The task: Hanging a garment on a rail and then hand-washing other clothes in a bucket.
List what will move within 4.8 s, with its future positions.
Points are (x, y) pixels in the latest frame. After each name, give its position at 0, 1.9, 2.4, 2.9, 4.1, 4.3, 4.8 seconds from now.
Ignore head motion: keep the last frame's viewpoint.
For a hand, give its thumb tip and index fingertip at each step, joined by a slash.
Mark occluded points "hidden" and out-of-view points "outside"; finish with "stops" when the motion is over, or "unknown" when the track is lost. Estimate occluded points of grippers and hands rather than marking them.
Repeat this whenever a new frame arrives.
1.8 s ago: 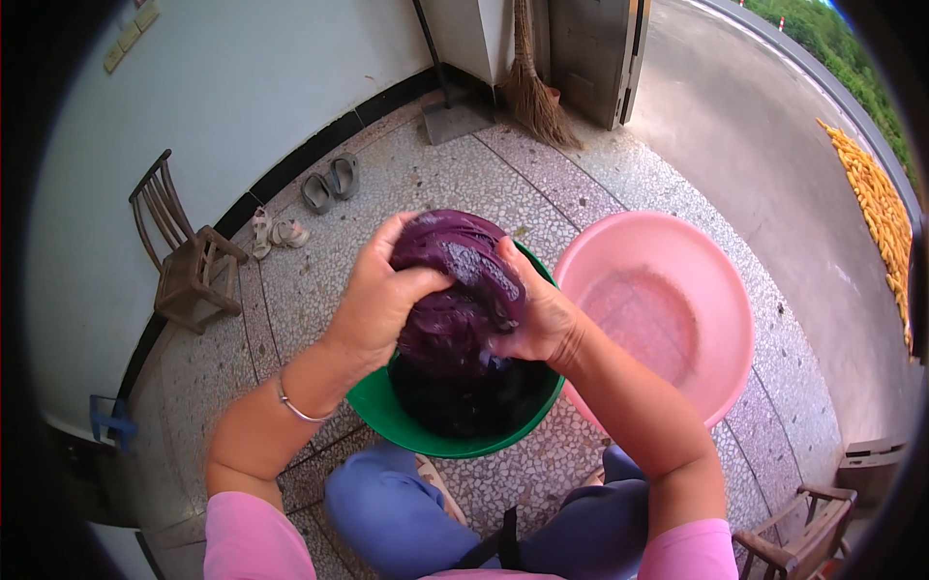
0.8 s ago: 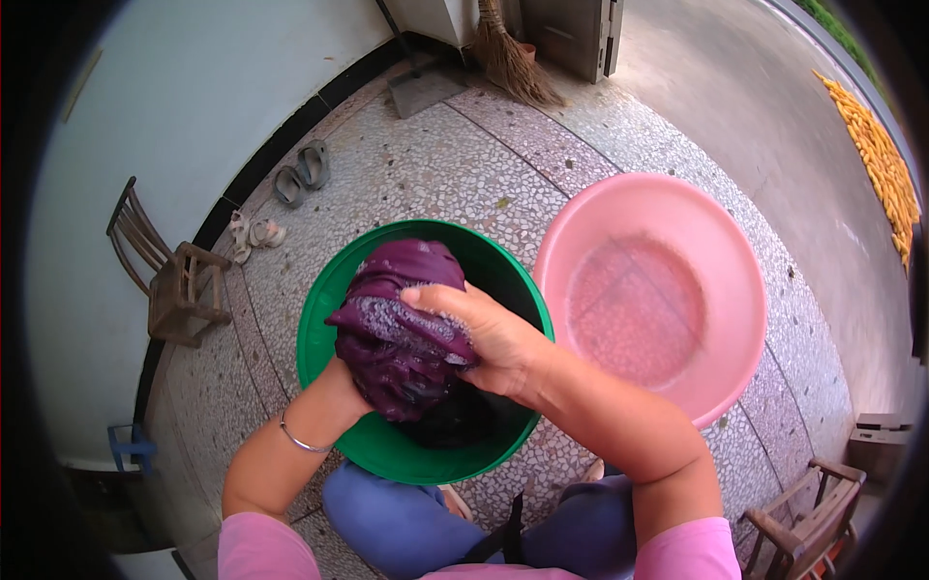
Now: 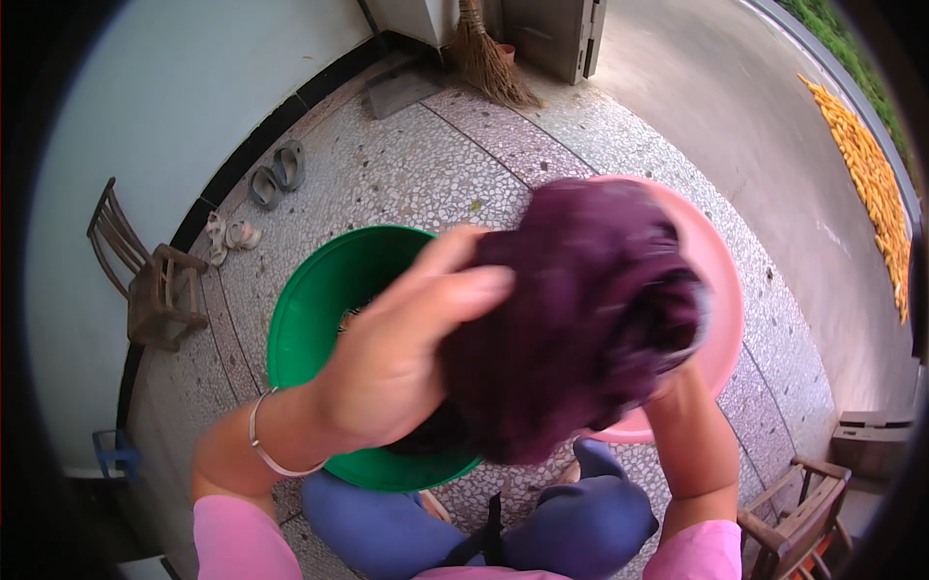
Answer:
dark purple garment: (578, 316) (582, 345) stops
large black garment: hidden (434, 423) (449, 418) (389, 385) (481, 257) (553, 263) (654, 289)
left hand: (496, 262)/(537, 235) (411, 411)/(451, 389) (453, 396)/(468, 387) (385, 390)/(384, 346) (416, 370)/(416, 328) (447, 373)/(445, 331) (439, 351)/(417, 316)
right hand: (638, 267)/(577, 264) (529, 295)/(523, 284) (519, 340)/(509, 329) (468, 407)/(448, 369) (552, 353)/(496, 202) (663, 262)/(599, 206) (768, 316)/(742, 275)

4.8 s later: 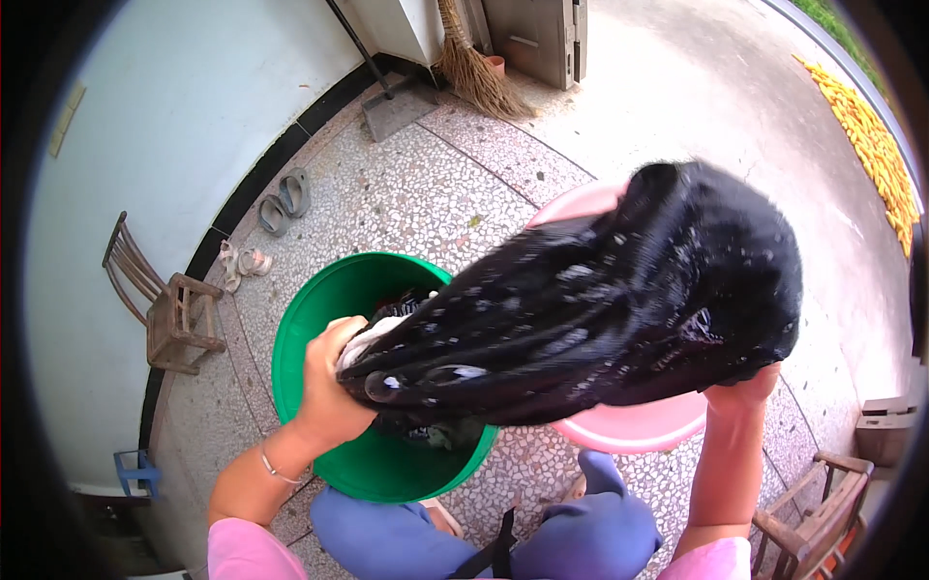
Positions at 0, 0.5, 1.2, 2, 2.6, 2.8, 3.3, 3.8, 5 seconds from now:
large black garment: (610, 304) (550, 388) (537, 346) (559, 328) (594, 292) (751, 302) (550, 347) stops
orange patterned underwear with lettered waistband: (381, 338) (381, 338) (381, 338) (381, 338) (444, 319) (493, 303) (479, 355) (505, 359) (622, 310)
small black garment: hidden hidden hidden hidden hidden hidden hidden (455, 323) (523, 361)
bunch of white, red and lilac clothes: (372, 317) (372, 317) (372, 317) (372, 317) (372, 317) (372, 317) (372, 317) (372, 317) (455, 396)
left hand: (412, 372)/(389, 340) (617, 316)/(605, 296) (453, 385)/(444, 318) (450, 368)/(449, 340) (550, 351)/(557, 255) (710, 347)/(708, 275) (441, 305)/(458, 274) (270, 336)/(266, 316) (474, 374)/(479, 332)
right hand: (761, 319)/(731, 275) (653, 334)/(662, 308) (532, 371)/(537, 322) (631, 350)/(624, 316) (536, 359)/(607, 247) (702, 317)/(706, 313) (638, 331)/(648, 283) (508, 371)/(533, 363) (545, 377)/(552, 357)

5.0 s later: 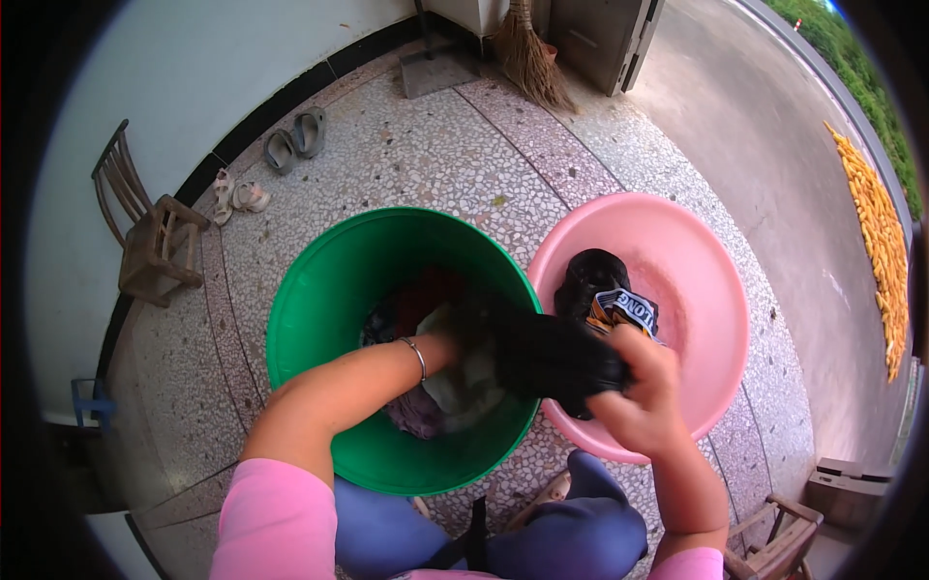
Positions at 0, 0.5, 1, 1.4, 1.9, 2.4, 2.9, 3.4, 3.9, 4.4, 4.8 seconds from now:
green plastic bucket: (406, 348) (406, 348) (406, 348) (406, 348) (406, 348) (406, 348) (406, 348) (406, 348) (405, 351) (463, 364) (532, 351)
small black garment: (559, 357) (713, 335) (668, 319) (668, 319) (668, 319) hidden hidden hidden hidden hidden hidden
bunch of white, red and lilac clothes: (450, 377) (440, 372) (444, 374) (450, 368) (377, 328) (587, 353) (645, 312) (618, 313) (627, 318) stops
left hand: (473, 357)/(485, 315) (452, 354)/(442, 335) (437, 392)/(467, 334) (448, 357)/(448, 330) (364, 387)/(362, 272) unknown
right hand: (597, 378)/(607, 359) (760, 352)/(771, 326) (613, 358)/(619, 326) (596, 381)/(593, 359) (424, 442)/(467, 297) (695, 408)/(777, 206) (690, 326)/(705, 307) (577, 350)/(581, 305) (550, 350)/(548, 327) (591, 384)/(591, 333) (603, 359)/(579, 352)

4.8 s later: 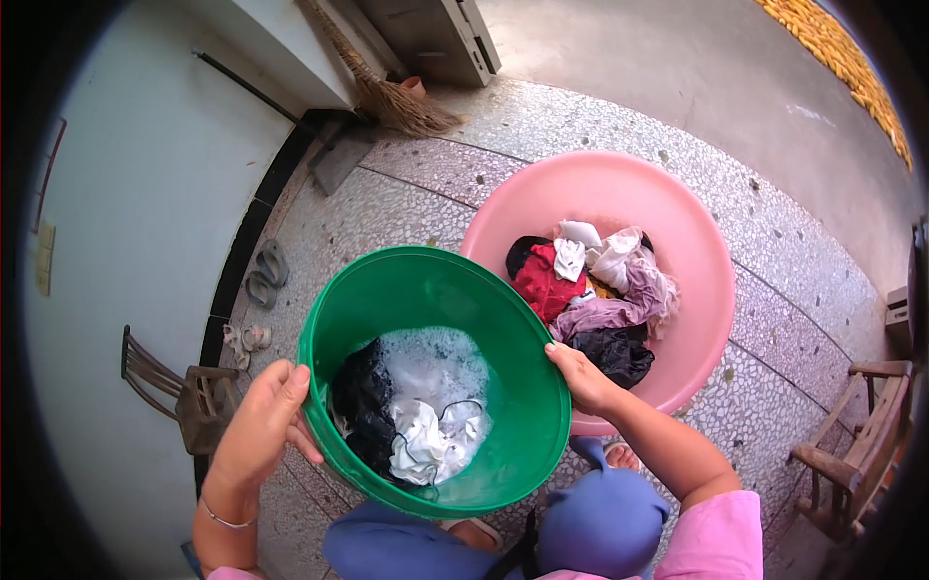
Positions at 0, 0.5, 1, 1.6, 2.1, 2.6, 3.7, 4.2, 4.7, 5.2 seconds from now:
green plastic bucket: (434, 381) (447, 357) (435, 349) (446, 323) (442, 317) (430, 298) (466, 311) (412, 338) (385, 365) (372, 373)
white garment with dark piping: (433, 438) (493, 354) (531, 319) (597, 282) (654, 279) (654, 279) (654, 279) (654, 279) (654, 279) (640, 278)
black garment with beige trim: (363, 406) (363, 406) hidden hidden (562, 269) (553, 279) (602, 250) (611, 234) (631, 252) (654, 225)
left hand: (297, 364)/(307, 391) (389, 254)/(364, 285) (451, 194)/(420, 234) (510, 162)/(497, 181) (522, 161)/(504, 174) (476, 154)/(456, 168) (536, 177)/(512, 189) (350, 260)/(336, 258) (279, 325)/(277, 329) (257, 370)/(264, 369)
right hand: (548, 347)/(528, 349) (548, 336)/(524, 348) (544, 337)/(524, 348) (552, 336)/(528, 350) (537, 352)/(516, 360) (521, 369)/(495, 382) (554, 271)/(551, 250) (643, 251)/(651, 252) (627, 289)/(655, 251) (673, 276)/(691, 274)

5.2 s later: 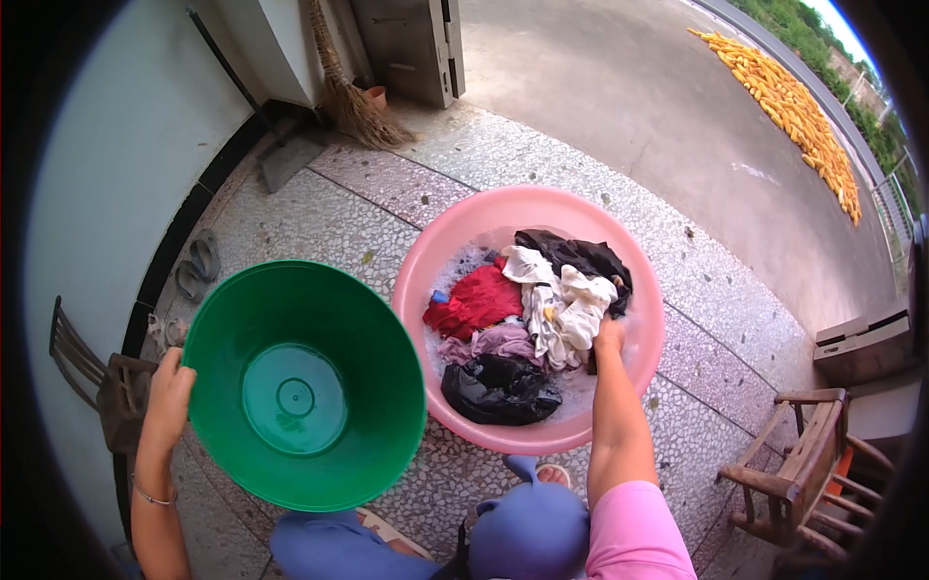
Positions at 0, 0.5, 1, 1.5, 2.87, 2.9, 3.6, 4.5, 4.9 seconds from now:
green plastic bucket: (305, 384) (248, 360) (247, 359) (234, 371) (253, 349) (249, 349) (235, 352) (334, 195) (483, 87)
bunch of white, red and lilac clothes: (482, 304) (482, 304) (482, 304) (482, 304) (470, 299) (472, 300) (484, 278) (495, 270) (495, 270)
white garment with dark piping: (566, 312) (549, 322) (555, 324) (564, 310) stops
black garment with beige trim: (584, 264) (590, 326) (590, 294) (596, 286) stops
left hand: (192, 368)/(198, 369) (161, 341)/(167, 350) (145, 356)/(148, 368) (147, 359)/(152, 372) (163, 326)/(164, 336) (159, 328)/(160, 338) (144, 369)/(146, 379) (272, 226)/(286, 224) (416, 212)/(416, 208)
right hand: (598, 311)/(615, 311) (588, 351)/(604, 349) (587, 309)/(605, 304) (505, 337)/(499, 304) (479, 298)/(497, 291) (487, 296)/(501, 290) (489, 281)/(497, 254) (562, 416)/(563, 392) (597, 411)/(623, 380)

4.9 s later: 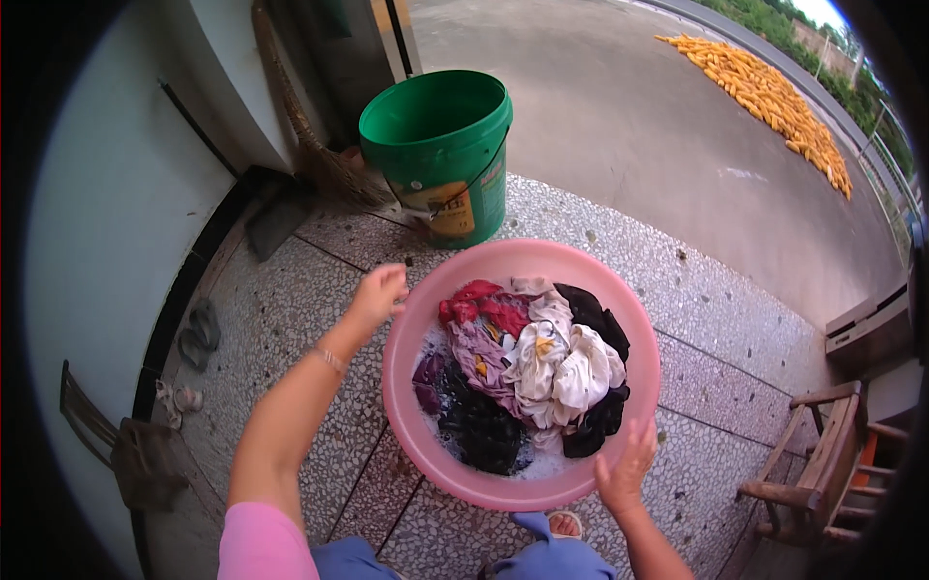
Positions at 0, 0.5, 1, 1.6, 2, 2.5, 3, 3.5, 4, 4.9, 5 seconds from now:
pink plastic basin: (521, 374) (521, 376) (504, 392) (511, 388) stops
left hand: (401, 280)/(402, 274) (371, 488)/(377, 478) (400, 474)/(406, 444) (486, 439)/(502, 401) (479, 438)/(482, 422) (350, 463)/(370, 440) (535, 571)/(493, 561) outside unknown
right hand: (604, 458)/(628, 426) (620, 441)/(630, 437) (602, 456)/(623, 422) (513, 450)/(513, 413) (498, 432)/(502, 423) (607, 489)/(621, 458) unknown

